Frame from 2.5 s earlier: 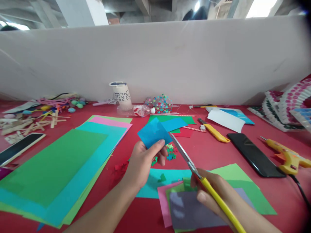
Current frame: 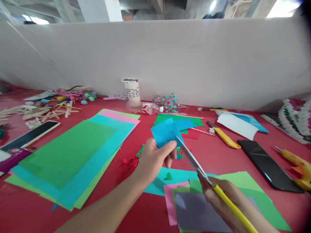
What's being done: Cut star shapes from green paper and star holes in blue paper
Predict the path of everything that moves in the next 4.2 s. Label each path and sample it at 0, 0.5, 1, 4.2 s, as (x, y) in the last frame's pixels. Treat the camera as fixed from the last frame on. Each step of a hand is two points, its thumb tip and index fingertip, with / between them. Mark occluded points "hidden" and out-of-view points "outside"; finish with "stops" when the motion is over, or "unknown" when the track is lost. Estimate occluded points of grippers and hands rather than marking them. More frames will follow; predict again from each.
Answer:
small blue paper with star hole: (167, 135) (166, 138) (169, 141) (173, 142)
left hand: (176, 141)/(175, 158) (172, 137)/(168, 136) (176, 141)/(172, 140) (182, 145)/(181, 147)
right hand: (202, 187)/(208, 202) (205, 186)/(214, 204) (211, 189)/(211, 200) (199, 190)/(202, 204)

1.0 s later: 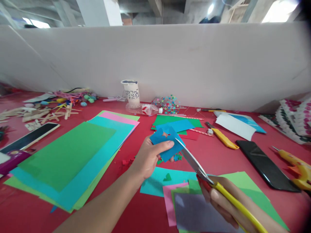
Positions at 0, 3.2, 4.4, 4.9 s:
small blue paper with star hole: (168, 142) (172, 143) (164, 134) (165, 136)
left hand: (175, 142)/(171, 141) (180, 146)/(180, 148) (174, 140)/(174, 146) (174, 140)/(169, 151)
right hand: (209, 189)/(210, 200) (198, 190)/(201, 204) (197, 187)/(203, 202) unknown

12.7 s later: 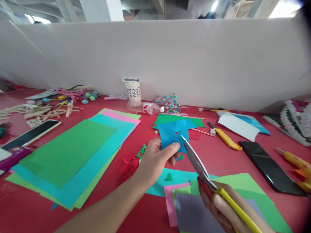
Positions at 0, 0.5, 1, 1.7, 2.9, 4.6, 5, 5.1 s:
small blue paper with star hole: (173, 135) (173, 135) (173, 135) (178, 133) (178, 131) (183, 135) stops
left hand: (178, 144)/(179, 153) (180, 143)/(181, 151) (179, 143)/(179, 153) (181, 142)/(181, 148) (175, 138)/(170, 148) (175, 139)/(167, 147) stops

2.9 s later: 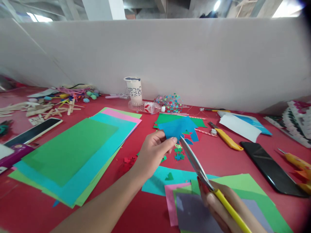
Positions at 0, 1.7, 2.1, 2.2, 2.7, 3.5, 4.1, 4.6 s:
small blue paper with star hole: (180, 130) (185, 135) (184, 135) (184, 135) (184, 135) (183, 136) (186, 134) (188, 136)
left hand: (177, 138)/(172, 147) (177, 139)/(169, 146) (177, 138)/(169, 146) (177, 138)/(168, 147) (176, 138)/(167, 145) (176, 138)/(167, 144) (177, 138)/(175, 150) (179, 140)/(176, 152)

